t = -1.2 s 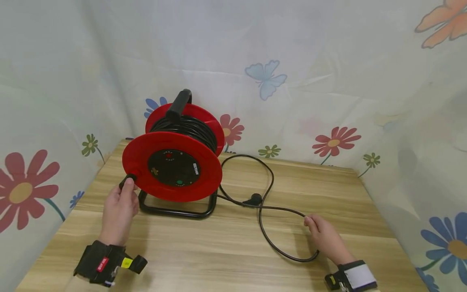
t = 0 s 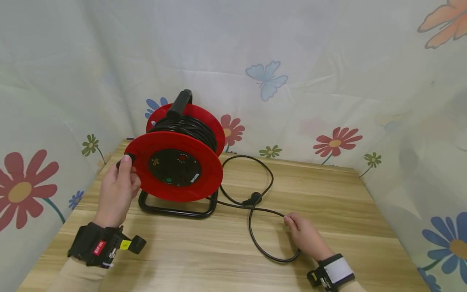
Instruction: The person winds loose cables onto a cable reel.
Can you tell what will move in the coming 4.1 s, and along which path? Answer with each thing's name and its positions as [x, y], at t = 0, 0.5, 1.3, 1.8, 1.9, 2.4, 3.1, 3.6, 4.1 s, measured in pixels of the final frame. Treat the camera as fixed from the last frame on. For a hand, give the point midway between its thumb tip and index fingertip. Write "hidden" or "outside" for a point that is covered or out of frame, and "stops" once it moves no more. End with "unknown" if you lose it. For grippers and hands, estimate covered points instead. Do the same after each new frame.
black power cable with plug: [252, 208] [245, 208] [238, 207] [234, 206] [233, 207] [228, 207] [224, 208] [223, 208] [238, 207]
left hand: [140, 165] [145, 161] [159, 156] [166, 155] [168, 154] [178, 155] [185, 156] [191, 159] [194, 160]
right hand: [287, 218] [279, 218] [270, 218] [265, 217] [263, 217] [258, 217] [253, 219] [254, 221] [274, 222]

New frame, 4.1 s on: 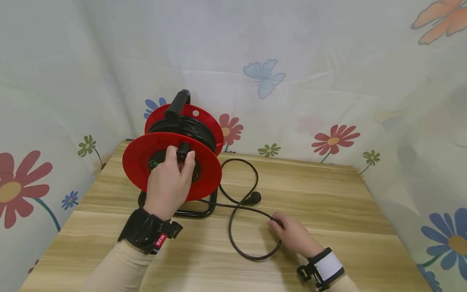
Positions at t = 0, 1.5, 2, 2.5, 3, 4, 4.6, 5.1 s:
black power cable with plug: [238, 207] [277, 199] [276, 201] [274, 201] [270, 199] [265, 200] [262, 202] [260, 202]
left hand: [193, 159] [207, 167] [214, 174] [218, 182] [218, 191] [209, 201] [203, 203] [201, 206]
right hand: [274, 221] [328, 208] [321, 207] [313, 206] [303, 205] [288, 204] [281, 205] [278, 206]

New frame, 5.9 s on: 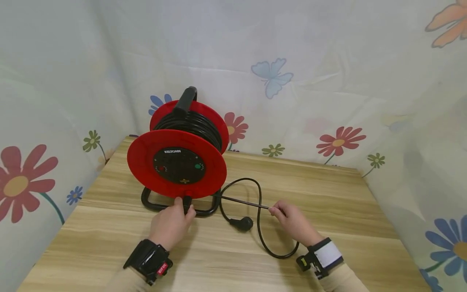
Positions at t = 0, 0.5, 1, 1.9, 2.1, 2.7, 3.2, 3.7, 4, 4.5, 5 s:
black power cable with plug: [260, 206] [260, 205] [265, 202] [272, 204] [273, 205] [265, 207] [260, 206] [254, 203] [252, 203] [249, 202] [244, 201]
left hand: [192, 206] [184, 204] [184, 205] [184, 205] [183, 205] [172, 201] [162, 199] [153, 192] [149, 189] [143, 181] [141, 173]
right hand: [273, 209] [283, 210] [303, 208] [315, 209] [313, 211] [302, 210] [294, 208] [286, 206] [283, 205] [277, 204] [267, 205]

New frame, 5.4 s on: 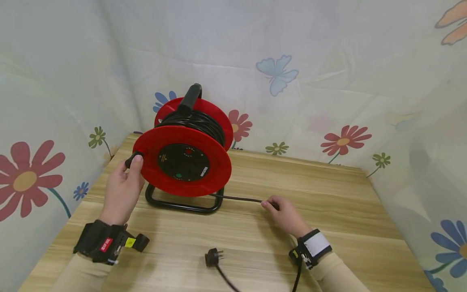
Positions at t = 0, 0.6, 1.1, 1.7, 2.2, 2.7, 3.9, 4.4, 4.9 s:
black power cable with plug: [244, 200] [242, 199] [240, 198] [238, 200] [239, 201] [237, 202] [241, 205] [252, 206] [269, 202]
left hand: [148, 164] [152, 159] [156, 153] [164, 150] [173, 149] [184, 151] [215, 162] [221, 167] [221, 168]
right hand: [265, 203] [260, 202] [255, 203] [252, 205] [251, 206] [249, 208] [253, 209] [264, 213] [289, 211]

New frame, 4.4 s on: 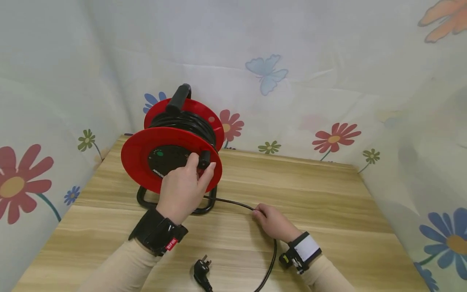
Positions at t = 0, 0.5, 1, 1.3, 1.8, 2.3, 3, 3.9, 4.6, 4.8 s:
black power cable with plug: [244, 205] [261, 201] [276, 198] [279, 198] [281, 196] [282, 195] [275, 193] [267, 194] [260, 196] [258, 196]
left hand: [211, 168] [211, 169] [212, 168] [211, 168] [211, 168] [218, 177] [217, 193] [201, 204] [179, 207] [174, 206]
right hand: [256, 212] [281, 209] [312, 206] [328, 207] [336, 203] [337, 201] [324, 199] [312, 200] [297, 202] [294, 201]

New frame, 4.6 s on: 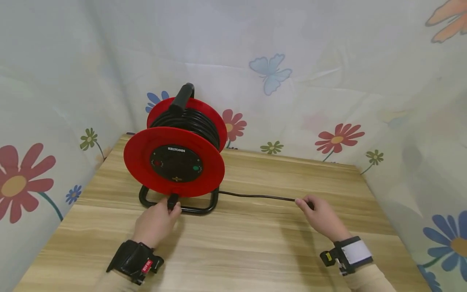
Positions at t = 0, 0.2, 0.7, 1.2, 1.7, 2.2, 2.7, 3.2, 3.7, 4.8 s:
black power cable with plug: [263, 196] [261, 196] [258, 196] [253, 196] [247, 194] [241, 194] [235, 195] [232, 196] [225, 199] [219, 192]
left hand: [181, 207] [177, 206] [167, 202] [157, 198] [149, 194] [139, 183] [133, 170] [137, 163] [147, 154] [167, 150]
right hand: [300, 203] [297, 202] [290, 202] [281, 201] [270, 199] [259, 198] [249, 198] [242, 199] [231, 201] [221, 191]

